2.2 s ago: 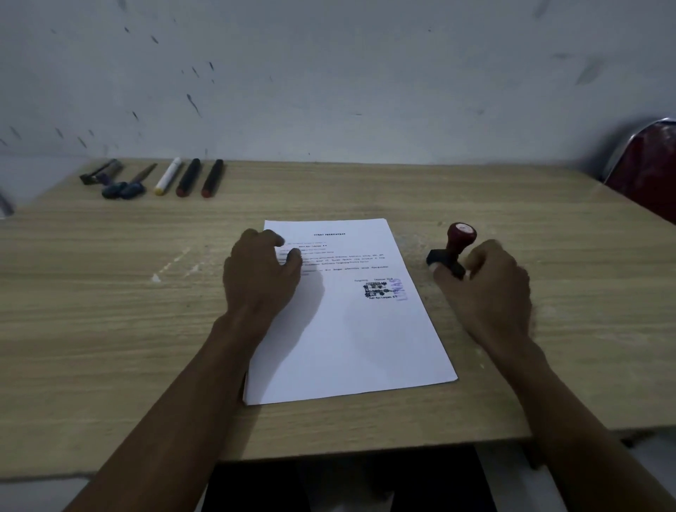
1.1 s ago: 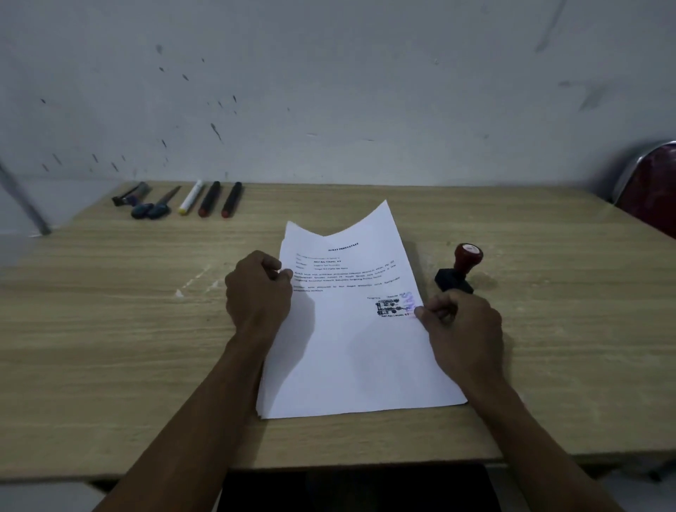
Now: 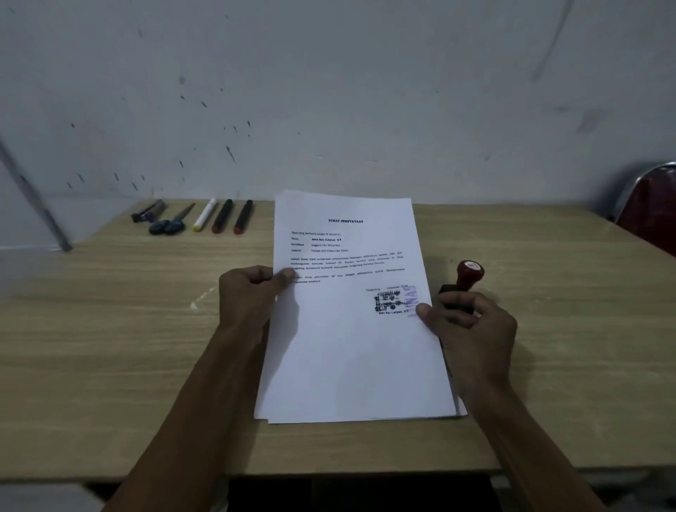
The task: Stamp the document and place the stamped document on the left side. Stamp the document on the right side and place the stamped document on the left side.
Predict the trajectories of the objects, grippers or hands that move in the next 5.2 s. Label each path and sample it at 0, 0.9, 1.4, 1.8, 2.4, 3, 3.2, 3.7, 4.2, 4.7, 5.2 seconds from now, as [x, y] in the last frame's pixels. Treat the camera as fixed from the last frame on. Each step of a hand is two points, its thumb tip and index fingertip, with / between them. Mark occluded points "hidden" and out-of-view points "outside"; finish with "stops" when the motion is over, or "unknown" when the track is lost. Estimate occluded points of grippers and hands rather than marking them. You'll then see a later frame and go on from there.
red-handled rubber stamp: [466, 279] [466, 279] [466, 279] [466, 279] [466, 279] [460, 276] [426, 283] [407, 297] stops
white letter with bold signature: [352, 306] [203, 332] [194, 330] stops
left hand: [298, 271]/[291, 283] [159, 289]/[145, 297] [151, 293]/[128, 285] [169, 272]/[150, 271] [376, 290]/[369, 284] [393, 320]/[377, 304] [383, 309]/[376, 307] [374, 307]/[374, 300] stops
right hand: [415, 308]/[437, 300] [259, 322]/[261, 318] [242, 331]/[248, 320] [260, 318]/[270, 304] [450, 292]/[476, 278] [446, 266]/[463, 260] [411, 275]/[425, 262] [390, 294]/[401, 279] [395, 297]/[407, 285] [399, 296]/[413, 283] [398, 295]/[411, 281]

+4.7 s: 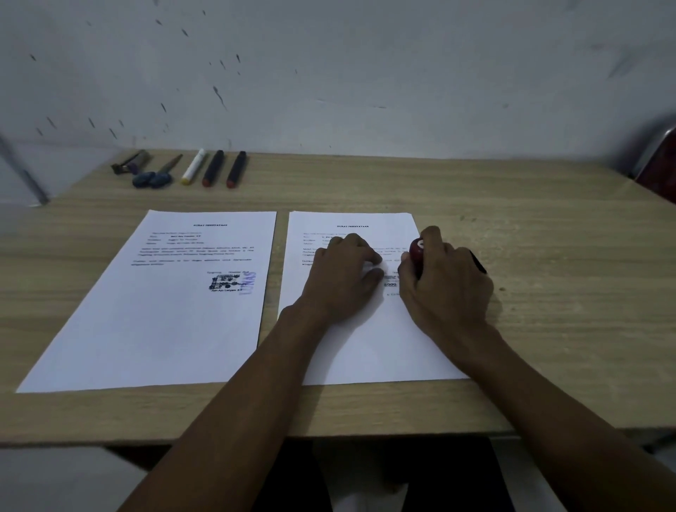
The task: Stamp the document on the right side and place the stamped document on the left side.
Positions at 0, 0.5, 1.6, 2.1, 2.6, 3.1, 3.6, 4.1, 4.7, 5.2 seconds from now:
red-handled rubber stamp: [416, 259] [414, 258] [497, 234] [477, 239] stops
white letter with small signature: [361, 296] [361, 296] [361, 296] [361, 296] [361, 296] [361, 296] [367, 288] [366, 279] [355, 224] [177, 273]
left hand: [381, 266]/[380, 259] [380, 266]/[379, 259] [379, 266]/[381, 261] [380, 266]/[382, 263] [379, 267]/[382, 264] [363, 286]/[329, 257] [366, 283]/[331, 260] [339, 261]/[302, 231] [296, 224]/[286, 242] [113, 251]/[103, 250]
right hand: [409, 254]/[424, 241] [408, 253]/[422, 238] [477, 225]/[507, 214] [457, 234]/[484, 217] [458, 254]/[507, 228] [411, 298]/[444, 303] [435, 286]/[443, 297] [445, 269]/[449, 271] [442, 241]/[435, 241] [245, 273]/[259, 287]

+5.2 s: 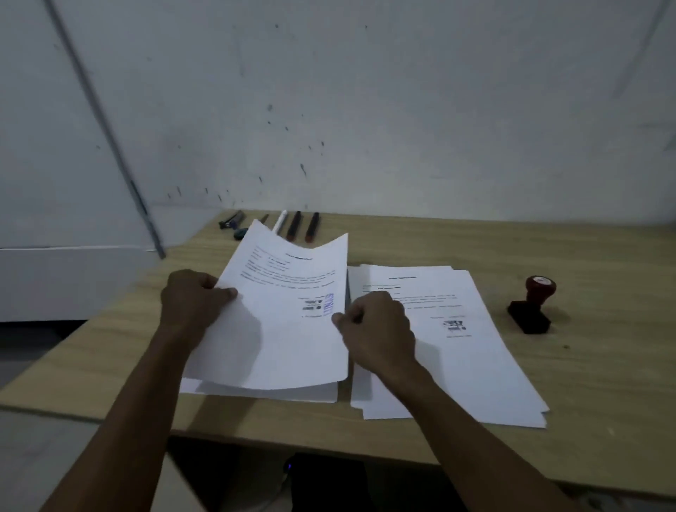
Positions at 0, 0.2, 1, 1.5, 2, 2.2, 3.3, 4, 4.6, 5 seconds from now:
red-handled rubber stamp: [534, 302] [534, 302] [534, 302] [534, 302] [534, 302] [534, 302] [513, 290] [476, 306] [469, 302] [469, 302]
white letter with small signature: [280, 310] [261, 315] [277, 325] [283, 325] [278, 323] stops
left hand: [235, 290]/[228, 288] [215, 296]/[204, 294] [238, 308]/[226, 306] [246, 313]/[228, 311] [334, 290]/[324, 276] [399, 303]/[394, 289] [442, 304]/[446, 294] [440, 311]/[446, 308] stops
right hand: [335, 313]/[344, 326] [315, 316]/[326, 319] [323, 325]/[332, 319] [324, 334]/[334, 320] [369, 319]/[380, 301] [429, 312]/[439, 298] [498, 279]/[517, 277] [460, 301]/[469, 293] [467, 299]/[478, 297] [467, 301]/[478, 299]

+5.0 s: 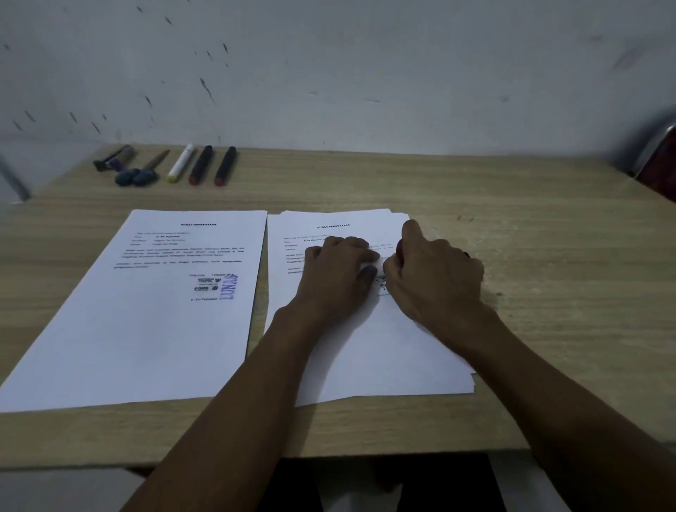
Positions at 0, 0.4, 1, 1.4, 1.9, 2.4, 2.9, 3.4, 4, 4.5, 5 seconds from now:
red-handled rubber stamp: [400, 251] [405, 248] [503, 246] [479, 240] [472, 242] stops
white letter with compact signature: [354, 303] [354, 303] [354, 303] [354, 303] [354, 303] [354, 303] [354, 303] [354, 303] [365, 290] [349, 215] [224, 280]
left hand: [370, 268]/[380, 257] [369, 266]/[381, 258] [368, 250]/[371, 240] [366, 251]/[368, 239] [366, 249]/[366, 238] [367, 250]/[366, 239] [354, 246]/[343, 224] [356, 280]/[330, 254] [358, 272]/[327, 242] [283, 226]/[272, 231] [155, 218]/[143, 221]
right hand: [399, 250]/[411, 247] [395, 245]/[410, 239] [480, 232]/[506, 225] [465, 227]/[485, 219] [455, 235]/[475, 223] [450, 251]/[473, 234] [452, 265]/[511, 231] [402, 306]/[449, 312] [440, 283]/[452, 291] [441, 252]/[439, 241] [312, 293]/[317, 309]

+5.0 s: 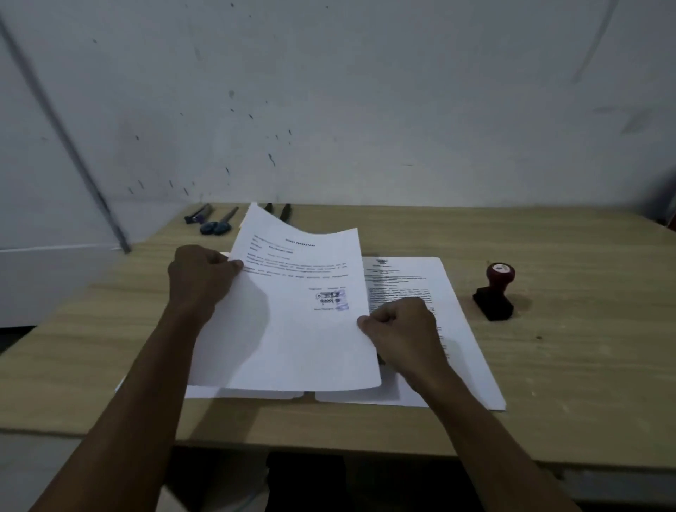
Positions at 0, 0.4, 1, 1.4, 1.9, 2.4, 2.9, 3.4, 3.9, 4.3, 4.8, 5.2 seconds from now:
red-handled rubber stamp: [496, 289] [496, 289] [496, 289] [496, 289] [496, 289] [496, 289] [493, 283] [471, 325] [466, 333] [462, 328] stops
white letter with compact signature: [290, 308] [241, 319] [245, 324] [249, 322] [240, 319] stops
left hand: [240, 260]/[230, 263] [198, 274]/[187, 274] [202, 287]/[179, 280] [206, 288]/[188, 279] [321, 274]/[312, 259] [408, 281]/[403, 268] [428, 306]/[419, 286] [434, 319]/[417, 292] stops
right hand: [359, 321]/[364, 334] [302, 320]/[313, 315] [280, 321]/[298, 310] [276, 328]/[293, 307] [388, 295]/[398, 283] [475, 284]/[527, 254] [476, 269]/[493, 266] [455, 313]/[462, 299] [450, 324]/[460, 317] [450, 324]/[465, 316] [448, 323]/[466, 323] [446, 325]/[465, 326]

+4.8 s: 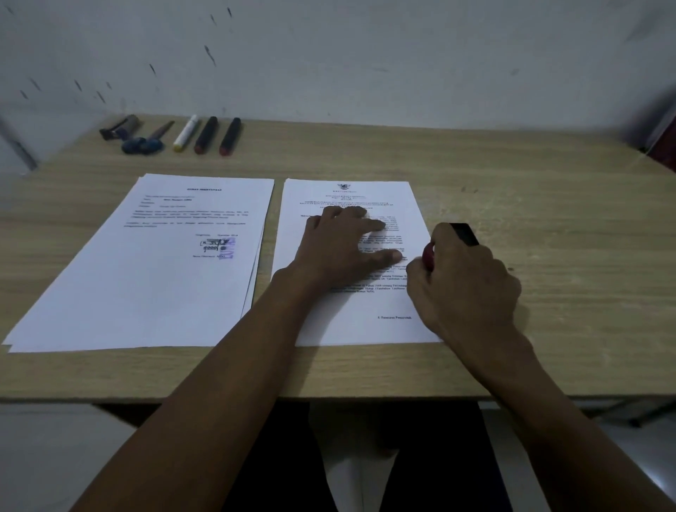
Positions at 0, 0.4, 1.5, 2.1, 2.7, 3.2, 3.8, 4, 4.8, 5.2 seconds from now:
red-handled rubber stamp: [428, 259] [429, 259] [494, 228] [482, 211] [471, 212] stops
densely printed page with emblem: [353, 255] [353, 255] [353, 255] [353, 255] [353, 255] [353, 255] [364, 257] [366, 248] [259, 206] [176, 246]
left hand: [398, 251]/[382, 220] [398, 251]/[383, 221] [368, 190]/[360, 188] [360, 196]/[359, 199] [357, 200]/[356, 203] [374, 247]/[356, 225] [371, 244]/[353, 220] [369, 227]/[343, 199] [207, 158]/[195, 165] [126, 199]/[109, 204]
right hand: [417, 255]/[437, 255] [414, 257]/[435, 258] [463, 214]/[493, 209] [462, 200]/[493, 193] [452, 214]/[493, 194] [404, 268]/[435, 274] [432, 252]/[434, 260] [444, 242]/[442, 243] [348, 214]/[351, 224] [250, 245]/[262, 250]

